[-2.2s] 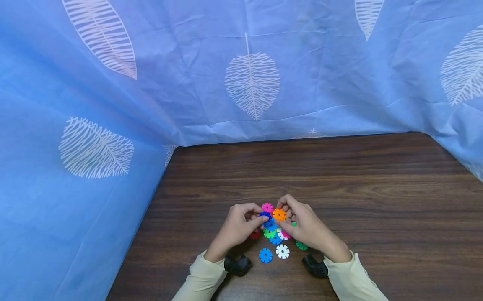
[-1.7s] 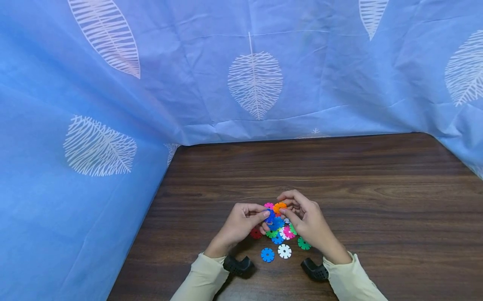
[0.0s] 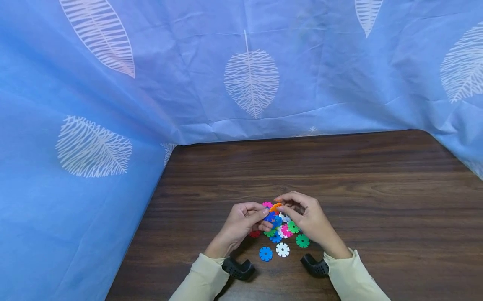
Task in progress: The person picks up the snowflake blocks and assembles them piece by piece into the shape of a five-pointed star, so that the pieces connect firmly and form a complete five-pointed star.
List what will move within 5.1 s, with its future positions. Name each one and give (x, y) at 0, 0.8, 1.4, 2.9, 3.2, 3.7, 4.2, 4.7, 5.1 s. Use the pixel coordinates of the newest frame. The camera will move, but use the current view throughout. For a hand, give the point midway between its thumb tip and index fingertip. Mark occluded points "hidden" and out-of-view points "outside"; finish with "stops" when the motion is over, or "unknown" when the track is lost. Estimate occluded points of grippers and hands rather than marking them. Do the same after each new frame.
dark blue snowflake block: (269, 216) (266, 212) (266, 210) (267, 211) (269, 211) (279, 194) (312, 184) (316, 193) (315, 192)
orange snowflake block: (275, 207) (266, 202) (268, 202) (272, 202) (274, 202) (287, 189) (321, 183) (324, 190) (323, 189)
light green snowflake block: (294, 227) (294, 225) (291, 216) (276, 209) (276, 208) (288, 196) (319, 188) (323, 194) (322, 195)
left hand: (276, 212) (271, 211) (271, 210) (274, 208) (274, 208) (264, 211) (261, 232) (260, 230) (260, 224)
right hand: (284, 205) (296, 227) (295, 218) (283, 211) (282, 212) (298, 199) (330, 191) (335, 196) (333, 195)

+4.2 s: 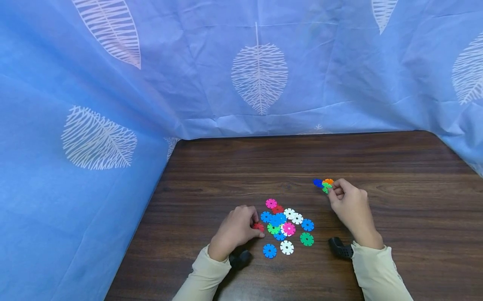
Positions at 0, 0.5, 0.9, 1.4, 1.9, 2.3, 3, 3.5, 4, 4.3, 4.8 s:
red snowflake block: (258, 227) (259, 226) (259, 225) (262, 224) (265, 221) (267, 221) (271, 215) stops
white snowflake block: (289, 214) (289, 214) (289, 214) (289, 214) (289, 214) (290, 214) (288, 209) (284, 208) stops
left hand: (266, 230) (266, 227) (265, 222) (271, 221) (274, 217) (276, 219) (278, 211) stops
right hand: (337, 190) (341, 195) (339, 194) (321, 197) (298, 211) (293, 214) (294, 211) (287, 211) stops

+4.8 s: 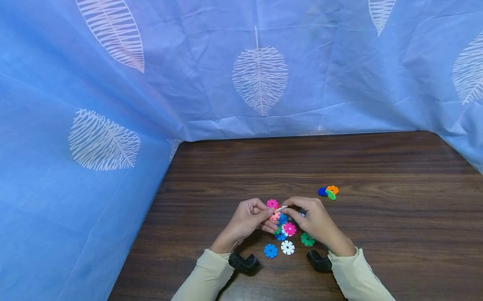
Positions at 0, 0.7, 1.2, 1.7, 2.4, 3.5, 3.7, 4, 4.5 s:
red snowflake block: (275, 215) (274, 213) (274, 212) (274, 212) (274, 212) (283, 204) (298, 192) (333, 182) (351, 195)
white snowflake block: (281, 209) (279, 204) (278, 202) (278, 202) (278, 202) (290, 196) (306, 186) (343, 179) (360, 190)
pink snowflake block: (289, 228) (289, 228) (292, 223) (285, 207) (282, 207) (292, 201) (308, 192) (343, 183) (360, 196)
left hand: (279, 212) (278, 208) (279, 209) (279, 207) (279, 208) (276, 204) (275, 211) (274, 217) (275, 223)
right hand: (287, 210) (294, 227) (298, 222) (292, 211) (288, 211) (300, 206) (316, 197) (352, 190) (369, 200)

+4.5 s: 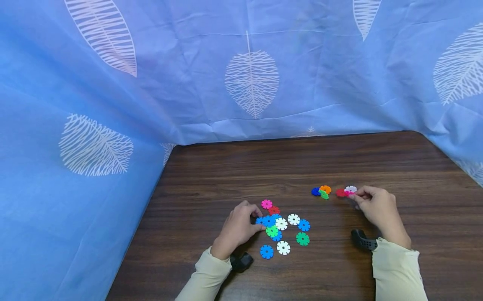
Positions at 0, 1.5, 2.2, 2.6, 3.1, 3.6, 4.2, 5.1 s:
blue snowflake block: (260, 222) (257, 211) (259, 211) (261, 209) (262, 206) stops
blue snowflake block: (269, 221) (267, 221) (266, 219) (265, 206) (267, 202) (270, 200) stops
left hand: (269, 223) (263, 210) (265, 207) (268, 206) (266, 203) (265, 202) (265, 202) (268, 204)
right hand: (359, 198) (272, 219) (271, 218) (271, 209) (273, 205) (275, 205) (275, 206) (285, 203)

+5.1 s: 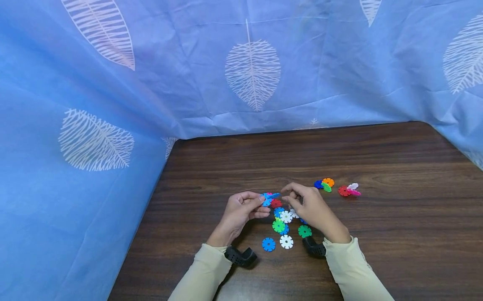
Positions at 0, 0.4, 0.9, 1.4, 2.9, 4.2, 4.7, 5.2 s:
blue snowflake block: (266, 200) (265, 200) (265, 199) (265, 200) (272, 192) (294, 186) stops
blue snowflake block: (274, 196) (270, 192) (268, 191) (269, 192) (279, 188) (302, 183) stops
white snowflake block: (286, 217) (285, 216) (283, 202) (277, 197) (281, 193) (300, 188) stops
light green snowflake block: (278, 226) (278, 226) (278, 226) (278, 226) (278, 226) (278, 225) (278, 225) (276, 209)
left hand: (270, 198) (269, 200) (269, 197) (270, 197) (268, 197) (282, 227) (281, 224) (281, 210)
right hand: (287, 197) (291, 216) (290, 205) (284, 200) (289, 197) (309, 190) (308, 191) (298, 211)

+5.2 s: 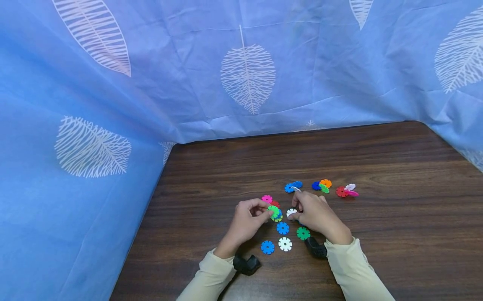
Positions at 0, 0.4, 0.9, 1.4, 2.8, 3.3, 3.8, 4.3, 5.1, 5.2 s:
white snowflake block: (291, 214) (288, 214) (279, 201) (277, 201) (277, 200) stops
blue snowflake block: (304, 221) (304, 221) (304, 221) (304, 221) (304, 221) (304, 219) (299, 216) (282, 202) (278, 205) (278, 205)
right hand: (296, 212) (294, 212) (287, 202) (282, 202) (285, 202) (308, 219) (303, 218) (288, 205) (284, 208) (284, 208)

